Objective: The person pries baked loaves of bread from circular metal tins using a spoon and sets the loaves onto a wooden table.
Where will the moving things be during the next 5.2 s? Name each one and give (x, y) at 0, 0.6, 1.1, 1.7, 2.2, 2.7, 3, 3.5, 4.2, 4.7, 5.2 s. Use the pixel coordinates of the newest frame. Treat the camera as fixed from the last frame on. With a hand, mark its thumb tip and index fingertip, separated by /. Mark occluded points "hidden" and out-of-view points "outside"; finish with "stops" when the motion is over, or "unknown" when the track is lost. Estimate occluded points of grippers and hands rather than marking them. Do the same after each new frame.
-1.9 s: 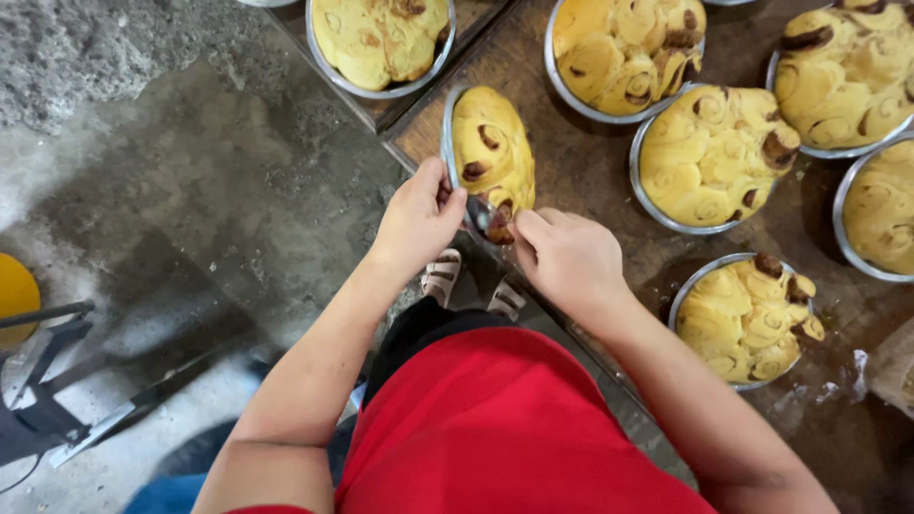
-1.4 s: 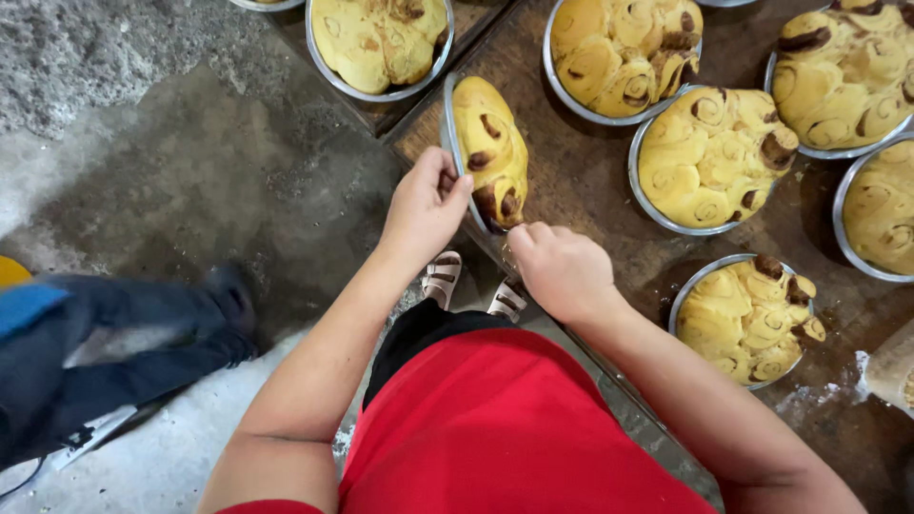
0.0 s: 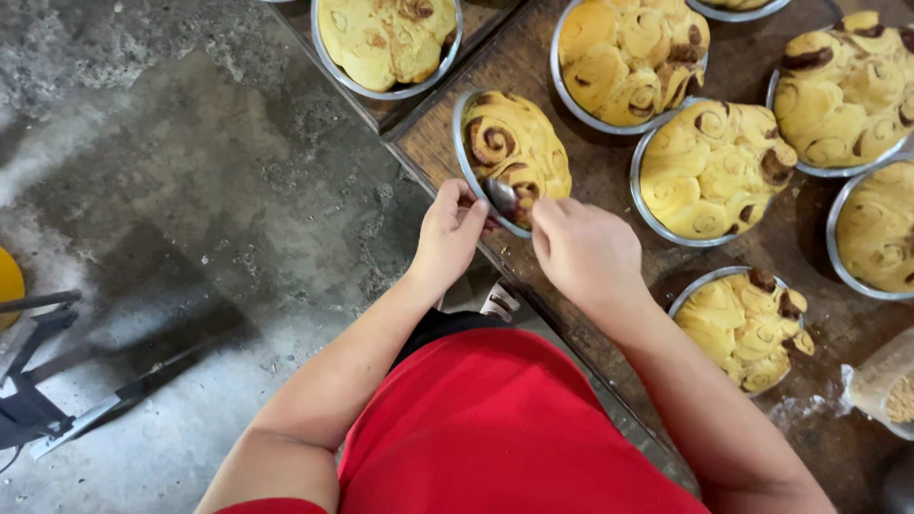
metal spoon: (510, 200) (514, 230) (504, 243) (511, 226) (530, 250) (523, 246) (522, 244) (531, 253) (574, 208) (599, 182) (648, 109)
round swirled bread loaf: (518, 154) (522, 171) (521, 185) (517, 175) (512, 182) (521, 181) (520, 178) (519, 186) (560, 169) (507, 203) (465, 189)
round metal tin: (496, 163) (503, 173) (499, 185) (512, 177) (500, 188) (507, 186) (507, 184) (505, 193) (501, 212) (498, 205) (460, 191)
round swirled bread loaf: (631, 57) (631, 57) (631, 57) (631, 57) (631, 57) (631, 57) (631, 57) (631, 57) (631, 57) (631, 57) (628, 17)
round metal tin: (628, 64) (628, 64) (628, 64) (628, 64) (628, 64) (628, 64) (628, 64) (628, 64) (628, 64) (628, 64) (624, 21)
left hand: (484, 204)/(479, 202) (476, 185)/(469, 187) (472, 168)/(461, 174) (485, 243)/(486, 235) (483, 227)/(482, 211) (485, 222)/(488, 206) (484, 221)/(488, 204) (474, 218)/(478, 205) (462, 199)/(465, 196) (444, 236)/(444, 228) (409, 240)/(408, 236)
right hand: (536, 228)/(544, 225) (540, 245)/(549, 248) (533, 262)/(539, 258) (538, 243)/(543, 242) (564, 260)/(560, 251) (552, 255)/(558, 255) (548, 261)/(554, 259) (573, 265)/(577, 265) (593, 213)/(594, 159) (578, 198)/(564, 205) (623, 113)/(612, 120)

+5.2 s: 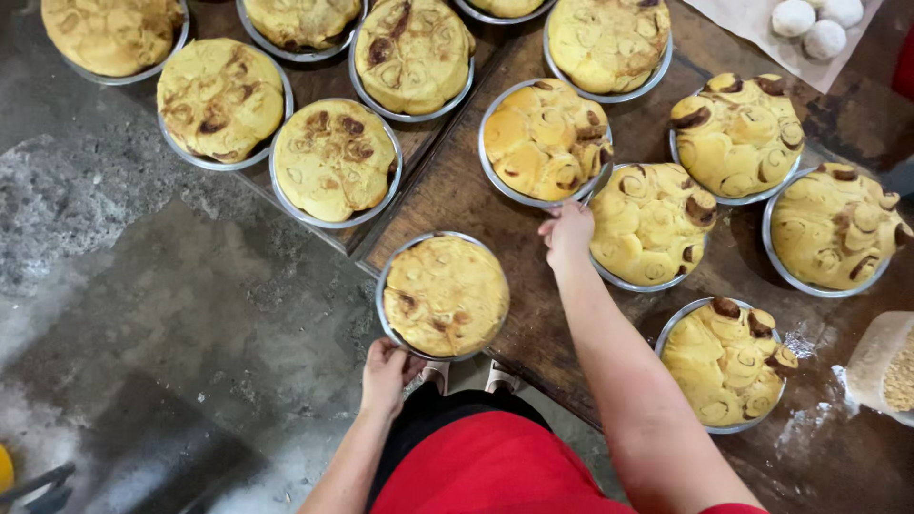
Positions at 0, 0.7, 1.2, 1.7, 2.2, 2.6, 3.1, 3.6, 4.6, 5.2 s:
metal spoon: (591, 188) (793, 407) (694, 469) (614, 465) (601, 456) (589, 475) (594, 466) (596, 484) (600, 485) (601, 471)
round swirled bread loaf: (446, 294) (516, 154) (548, 254) stops
round metal tin: (441, 297) (511, 162) (545, 258) stops
round swirled bread loaf: (547, 140) (658, 335) (647, 456) outside (669, 512) outside (681, 511) (670, 511) outside (686, 511)
round metal tin: (544, 144) (654, 344) (642, 460) (640, 513) (648, 509) (664, 511) (663, 508) (653, 508) outside (668, 507)
left hand: (404, 345)/(403, 340) (466, 206)/(466, 201) (544, 411)/(548, 414) (572, 450)/(553, 445) (579, 446)/(561, 439) (586, 447)/(572, 439) (597, 443)/(577, 425) (591, 437)/(575, 425) (600, 448)/(583, 436) (604, 438)/(591, 421)
right hand: (570, 196)/(564, 201) (724, 412)/(727, 417) (655, 483)/(646, 478) (634, 496)/(636, 491) (618, 482)/(626, 484) (604, 492)/(613, 503) (604, 483)/(614, 495) (607, 499)/outside (613, 508)/outside (612, 491)/(622, 504)

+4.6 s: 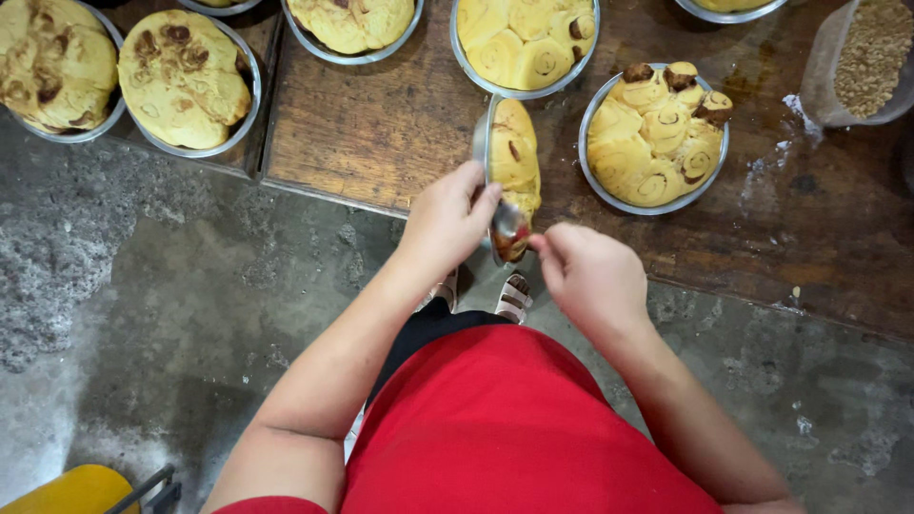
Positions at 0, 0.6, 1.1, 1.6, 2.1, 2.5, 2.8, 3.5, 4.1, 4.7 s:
metal spoon: (513, 226) (517, 217) (526, 220) (530, 191) (530, 191) (531, 201) (533, 212) (523, 232) (540, 215) (529, 220)
round swirled bread loaf: (514, 168) (534, 164) (537, 164) (549, 141) (544, 157) (544, 169) (544, 174) (532, 184) (543, 164) (537, 180)
round metal tin: (493, 174) (512, 168) (515, 168) (524, 140) (521, 155) (521, 167) (521, 173) (510, 186) (521, 166) (516, 183)
left hand: (499, 190)/(483, 190) (507, 183)/(491, 174) (507, 187)/(492, 170) (520, 205)/(504, 182) (514, 205)/(501, 188) (515, 206)/(500, 193) (515, 201)/(501, 185) (507, 170)/(496, 160) (519, 206)/(504, 198) (505, 196)/(502, 185)
right hand: (532, 241)/(551, 252) (535, 231)/(554, 241) (541, 229)/(561, 240) (545, 208)/(562, 218) (549, 207)/(572, 221) (551, 214)/(572, 224) (547, 221)/(572, 234) (545, 242)/(569, 254) (561, 230)/(580, 242) (545, 231)/(565, 241)

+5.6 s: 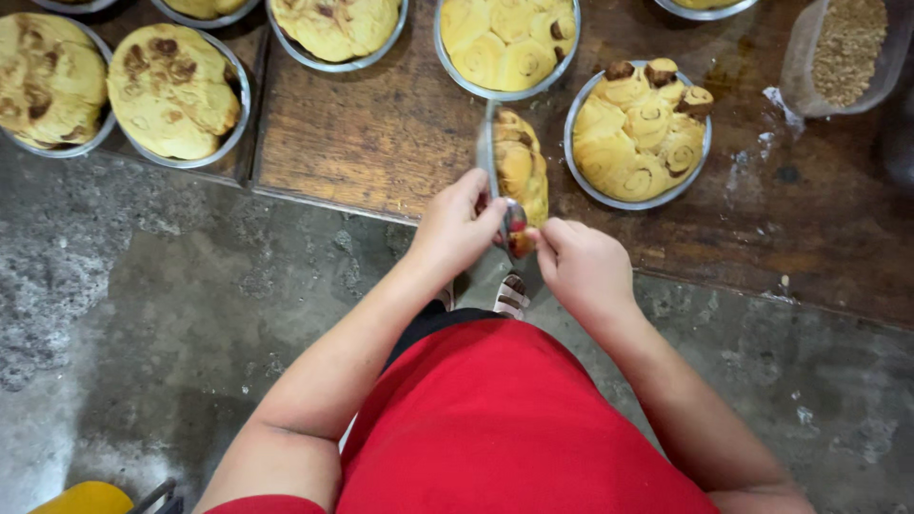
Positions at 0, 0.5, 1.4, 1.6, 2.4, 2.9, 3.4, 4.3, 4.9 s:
metal spoon: (517, 220) (512, 216) (505, 223) (507, 210) (519, 208) (559, 188) (485, 166) (356, 127) (554, 156)
round swirled bread loaf: (518, 174) (513, 175) (514, 177) (513, 174) (493, 153) (530, 174) (590, 154) (332, 169) (302, 154)
round metal tin: (497, 177) (491, 179) (493, 181) (492, 181) (474, 160) (483, 194) (424, 222) (340, 171) (304, 155)
left hand: (505, 203)/(489, 205) (499, 193)/(483, 196) (492, 173)/(483, 170) (492, 174)/(479, 173) (471, 208)/(457, 198) (448, 218)/(457, 202) (378, 234)/(374, 223) (329, 230)/(324, 219) (317, 220)/(321, 217)
right hand: (532, 233)/(549, 243) (529, 229)/(549, 241) (520, 235)/(540, 244) (526, 224)/(543, 234) (518, 230)/(544, 202) (543, 246)/(571, 145) (691, 167)/(634, 121) (368, 136)/(355, 99) (546, 182)/(550, 177)

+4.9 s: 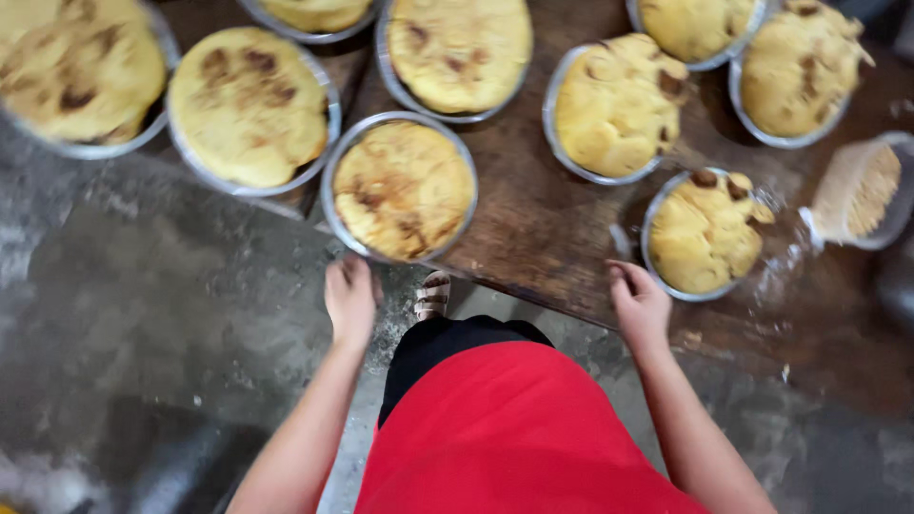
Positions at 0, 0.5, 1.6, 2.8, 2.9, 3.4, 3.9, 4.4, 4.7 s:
metal spoon: (621, 247) (623, 262) (624, 314) (636, 329) (631, 330) (632, 330) (641, 318) (639, 322) (636, 327)
round swirled bread loaf: (618, 106) (618, 106) (635, 312) (665, 300) (666, 300) (658, 291) (682, 291) (667, 302) (665, 301)
round metal tin: (610, 114) (610, 114) (608, 312) (638, 293) (639, 293) (631, 286) (656, 280) (644, 288) (642, 290)
left hand: (368, 261)/(369, 257) (560, 212)/(553, 199) (598, 321)/(588, 314) (639, 319)/(620, 315) (640, 316)/(620, 311) (634, 300)/(615, 296) (643, 319)/(630, 314) (646, 306)/(628, 300) (646, 306)/(625, 301)
right hand: (611, 270)/(611, 263) (633, 288)/(631, 265) (645, 336)/(640, 330) (655, 351)/(652, 345) (651, 348)/(650, 346) (645, 349)/(652, 354) (655, 337)/(657, 341) stops

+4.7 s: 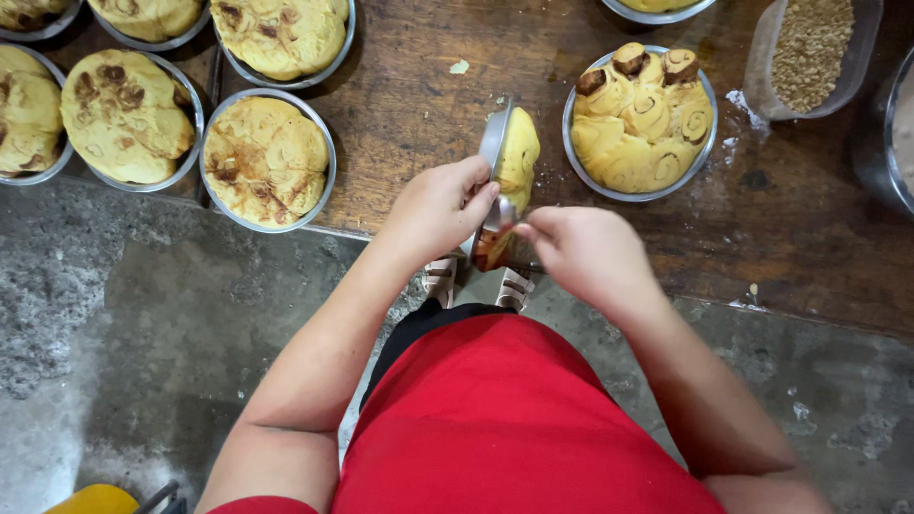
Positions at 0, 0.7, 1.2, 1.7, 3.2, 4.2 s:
metal spoon: (503, 217) (500, 228) (512, 194) (501, 208) (498, 214) (497, 168)
round swirled bread loaf: (511, 177) (509, 173) (516, 158) (507, 178) (496, 154) (497, 138)
round metal tin: (491, 171) (487, 170) (494, 153) (488, 169) (471, 157) (468, 136)
left hand: (497, 188)/(478, 189) (492, 181)/(476, 182) (496, 186)/(484, 184) (492, 177)/(478, 177) (485, 171)/(473, 156) (489, 196)/(469, 202)
right hand: (524, 229)/(537, 234) (520, 243)/(544, 252) (529, 214)/(540, 219) (517, 220)/(532, 227) (513, 220)/(531, 223) (511, 185)/(531, 192)

